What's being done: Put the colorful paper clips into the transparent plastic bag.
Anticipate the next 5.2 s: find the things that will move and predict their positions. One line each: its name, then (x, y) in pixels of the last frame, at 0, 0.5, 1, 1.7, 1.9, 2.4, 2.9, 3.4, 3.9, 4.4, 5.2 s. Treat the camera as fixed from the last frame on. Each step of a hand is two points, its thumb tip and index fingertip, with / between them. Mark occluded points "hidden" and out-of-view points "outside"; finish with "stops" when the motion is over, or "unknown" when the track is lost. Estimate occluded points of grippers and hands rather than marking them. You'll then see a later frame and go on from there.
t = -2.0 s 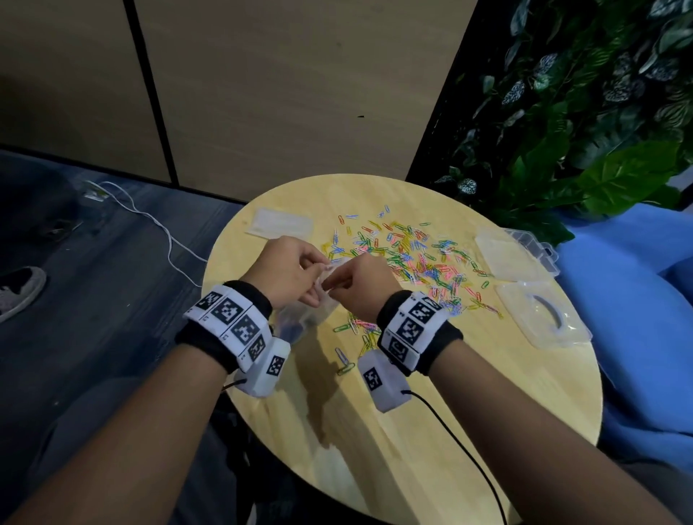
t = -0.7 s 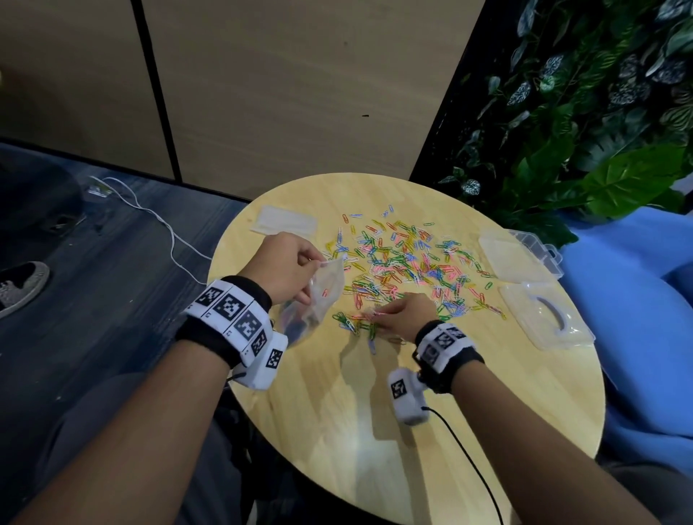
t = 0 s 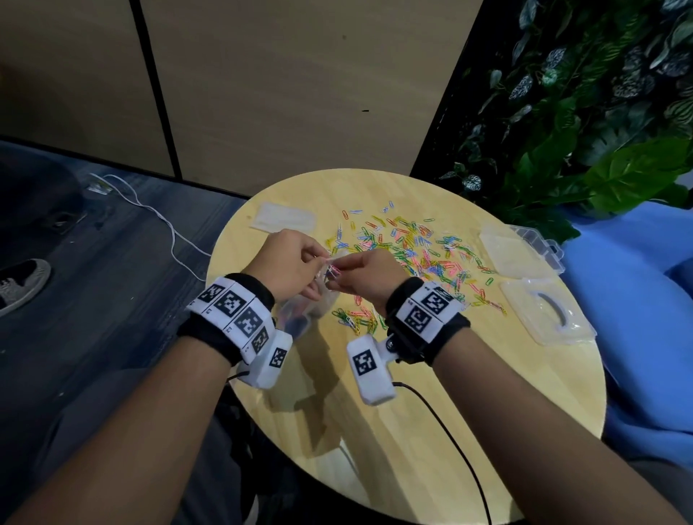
transparent plastic bag: (304, 306) (280, 274) (277, 276) (292, 282) (297, 280) (290, 290) (296, 280) (313, 282) (319, 293) stops
bunch of colorful paper clips: hidden hidden hidden (355, 251) (327, 232) hidden hidden hidden hidden hidden hidden
bunch of colorful paper clips: hidden hidden hidden hidden hidden hidden hidden (389, 313) (346, 272) hidden hidden
left hand: (320, 259)/(327, 259) (268, 229)/(275, 231) (280, 234)/(286, 236) (301, 244)/(305, 250) (306, 245)/(312, 248) (300, 245)/(308, 249) (299, 247)/(306, 251) (323, 254)/(326, 260) (334, 255)/(340, 260) (328, 250)/(336, 254) (319, 255)/(328, 257)
right hand: (336, 284)/(329, 270) (348, 251)/(330, 247) (326, 295)/(307, 274) (360, 251)/(358, 248) (329, 229)/(327, 225) (330, 264)/(304, 273) (355, 344)/(334, 324) (392, 312)/(390, 312) (356, 271)/(349, 267) (355, 269)/(346, 264) (387, 316)/(378, 318)

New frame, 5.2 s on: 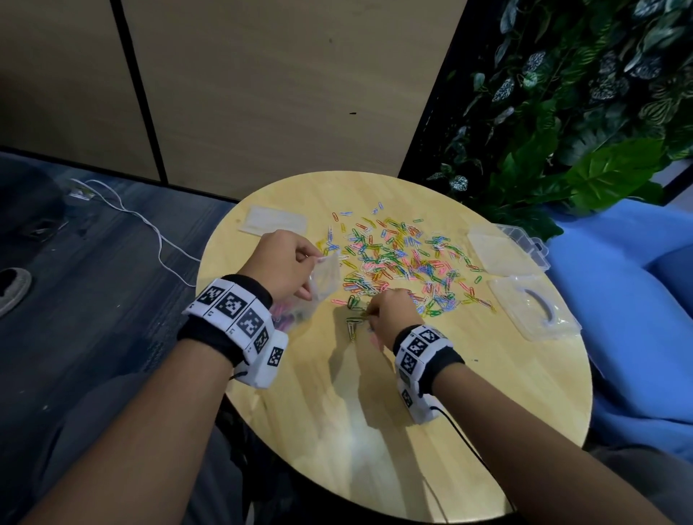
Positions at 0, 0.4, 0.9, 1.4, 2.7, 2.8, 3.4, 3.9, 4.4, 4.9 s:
bunch of colorful paper clips: hidden hidden hidden hidden hidden hidden hidden hidden (368, 296) (382, 265)
left hand: (311, 257)/(320, 259) (320, 257)/(328, 261) (319, 257)/(327, 258) (310, 252)/(317, 256) (320, 258)/(326, 262) (321, 258)/(328, 261) (317, 255)/(324, 260) (318, 257)/(326, 261) (321, 258)/(328, 263) (328, 261)/(335, 266)
right hand: (379, 316)/(370, 319) (379, 267)/(375, 265) (337, 280)/(323, 279) (331, 319)/(329, 296) (361, 262)/(356, 256) (340, 271)/(338, 269) (378, 288)/(377, 276) (370, 312)/(387, 293) (383, 295)/(370, 296) (389, 267)/(385, 265)

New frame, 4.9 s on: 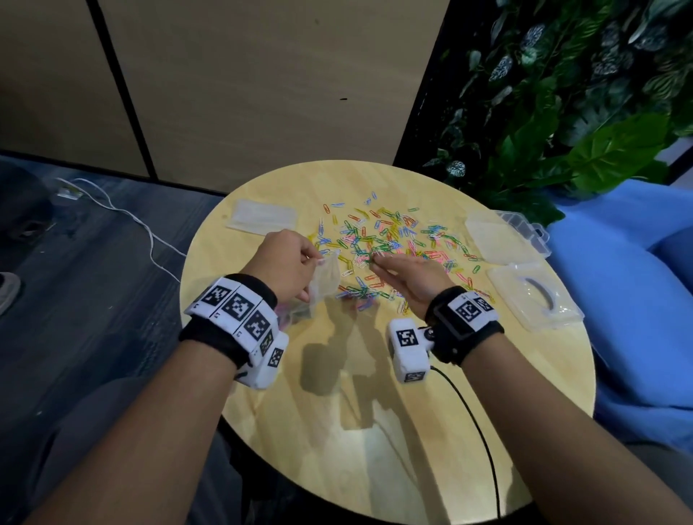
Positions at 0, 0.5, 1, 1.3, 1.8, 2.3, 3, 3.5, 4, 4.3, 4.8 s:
transparent plastic bag: (311, 291) (300, 302) (308, 288) (307, 289) (306, 291) (310, 289) (303, 304) (307, 291) stops
bunch of colorful paper clips: (372, 259) (321, 271) hidden hidden hidden hidden hidden hidden hidden hidden hidden
bunch of colorful paper clips: hidden hidden hidden hidden hidden hidden hidden hidden (354, 288) (346, 290) (381, 272)
left hand: (314, 257)/(322, 262) (313, 255)/(323, 259) (306, 252)/(317, 257) (304, 253)/(317, 258) (304, 256)/(314, 260) (307, 256)/(316, 261) (315, 263)/(324, 266) (306, 258)/(317, 262) (297, 258)/(307, 262) stops
right hand: (380, 261)/(377, 259) (330, 282)/(316, 290) (380, 281)/(369, 272) (386, 323)/(412, 291) (377, 297)/(364, 298) (388, 269)/(384, 265) (333, 287)/(326, 297) (373, 359)/(403, 309) (347, 291)/(362, 267) (361, 292)/(355, 288) (381, 273)/(382, 270)

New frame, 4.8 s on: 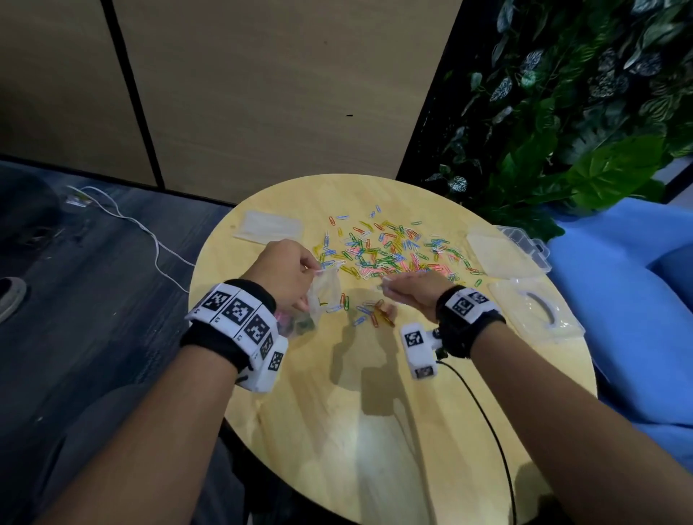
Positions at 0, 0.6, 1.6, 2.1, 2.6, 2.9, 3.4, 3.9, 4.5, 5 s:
transparent plastic bag: (310, 303) (299, 309) (303, 293) (311, 294) (356, 305) (355, 312) (347, 316) (345, 319) (333, 300) (338, 305)
bunch of colorful paper clips: (386, 284) (319, 279) hidden hidden hidden hidden hidden hidden hidden hidden
bunch of colorful paper clips: hidden hidden hidden (395, 311) (403, 273) (383, 276) hidden hidden hidden hidden
left hand: (309, 268)/(319, 273) (308, 264)/(316, 266) (303, 253)/(311, 258) (315, 258)/(322, 264) (362, 271)/(372, 277) (367, 275)/(373, 277) (372, 279)/(376, 283) (368, 277)/(375, 282) (338, 263)/(342, 266) (344, 273)/(351, 276)
right hand: (386, 285)/(386, 282) (323, 290)/(316, 278) (348, 331)/(329, 304) (406, 309)/(397, 310) (411, 274)/(407, 268) (390, 275)/(388, 268) (372, 309)/(362, 304) (376, 308)/(365, 307) (382, 344)/(369, 315) (441, 317)/(429, 318)

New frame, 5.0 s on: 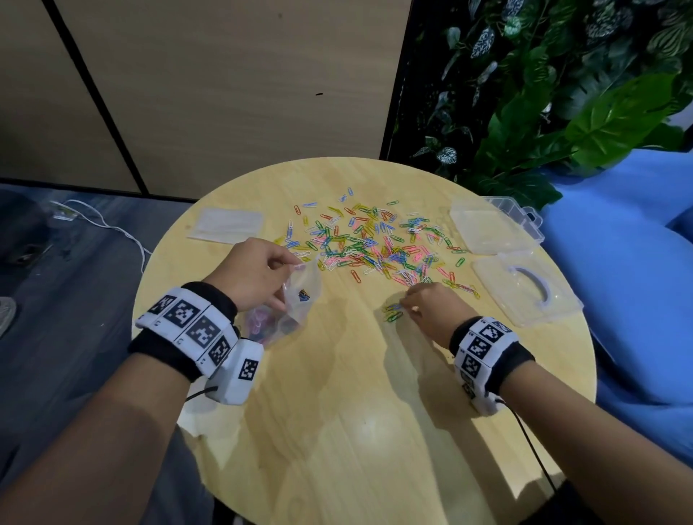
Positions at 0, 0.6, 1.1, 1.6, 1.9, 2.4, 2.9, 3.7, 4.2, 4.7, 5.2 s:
transparent plastic bag: (286, 303) (293, 307) (282, 316) (288, 303) (287, 304) (291, 307) (297, 307) (300, 307) (299, 306) (297, 308) (295, 311)
bunch of colorful paper clips: hidden hidden hidden hidden hidden hidden hidden hidden (424, 305) (417, 285) (411, 266)
left hand: (289, 267)/(299, 269) (301, 270)/(316, 273) (299, 269)/(312, 272) (288, 265)/(304, 271) (290, 267)/(304, 271) (294, 273)/(308, 281) (301, 272)/(315, 278) (306, 270)/(319, 275) (301, 269)/(318, 274) (299, 271)/(313, 275) (298, 272)/(313, 276)
right hand: (412, 304)/(402, 307) (373, 266)/(370, 265) (328, 294)/(302, 288) (405, 325)/(394, 293) (414, 294)/(403, 275) (427, 288)/(418, 288) (364, 259)/(356, 252) (375, 274)/(360, 271) (423, 321)/(433, 296) (405, 293)/(399, 282) (413, 267)/(409, 261)

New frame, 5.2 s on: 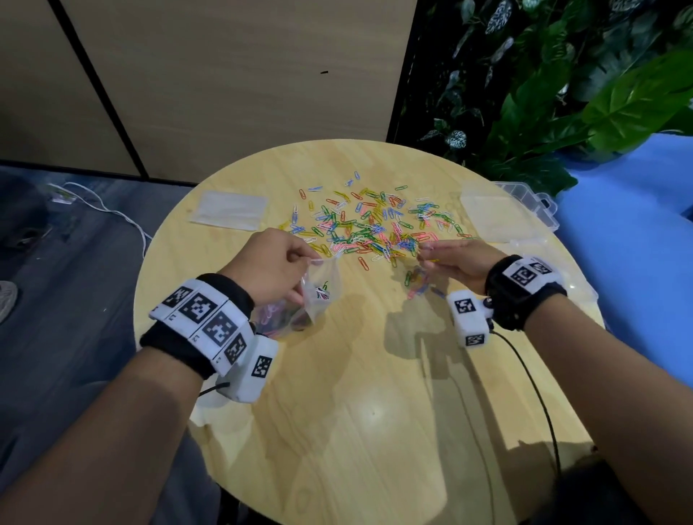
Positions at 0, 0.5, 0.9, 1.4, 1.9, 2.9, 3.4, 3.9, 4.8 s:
transparent plastic bag: (302, 299) (295, 307) (297, 305) (295, 292) (279, 289) (265, 296) (260, 290) (247, 291) (246, 290)
bunch of colorful paper clips: (421, 253) (316, 264) hidden hidden hidden hidden hidden hidden hidden
bunch of colorful paper clips: hidden hidden hidden (412, 278) (371, 249) (282, 254) (289, 272) hidden hidden
left hand: (306, 259)/(321, 263) (299, 256)/(312, 257) (307, 257)/(319, 261) (294, 251)/(306, 252) (272, 246)/(285, 246) (264, 245)/(275, 246) (269, 246)/(279, 246) (238, 238)/(251, 238) (234, 239)/(249, 238)
right hand: (424, 254)/(419, 249) (330, 275)/(315, 262) (347, 276)/(316, 283) (408, 292)/(426, 290) (365, 254)/(377, 247) (289, 251)/(285, 250) (300, 269)/(280, 271) (365, 283)/(390, 265) (370, 253)/(376, 252)

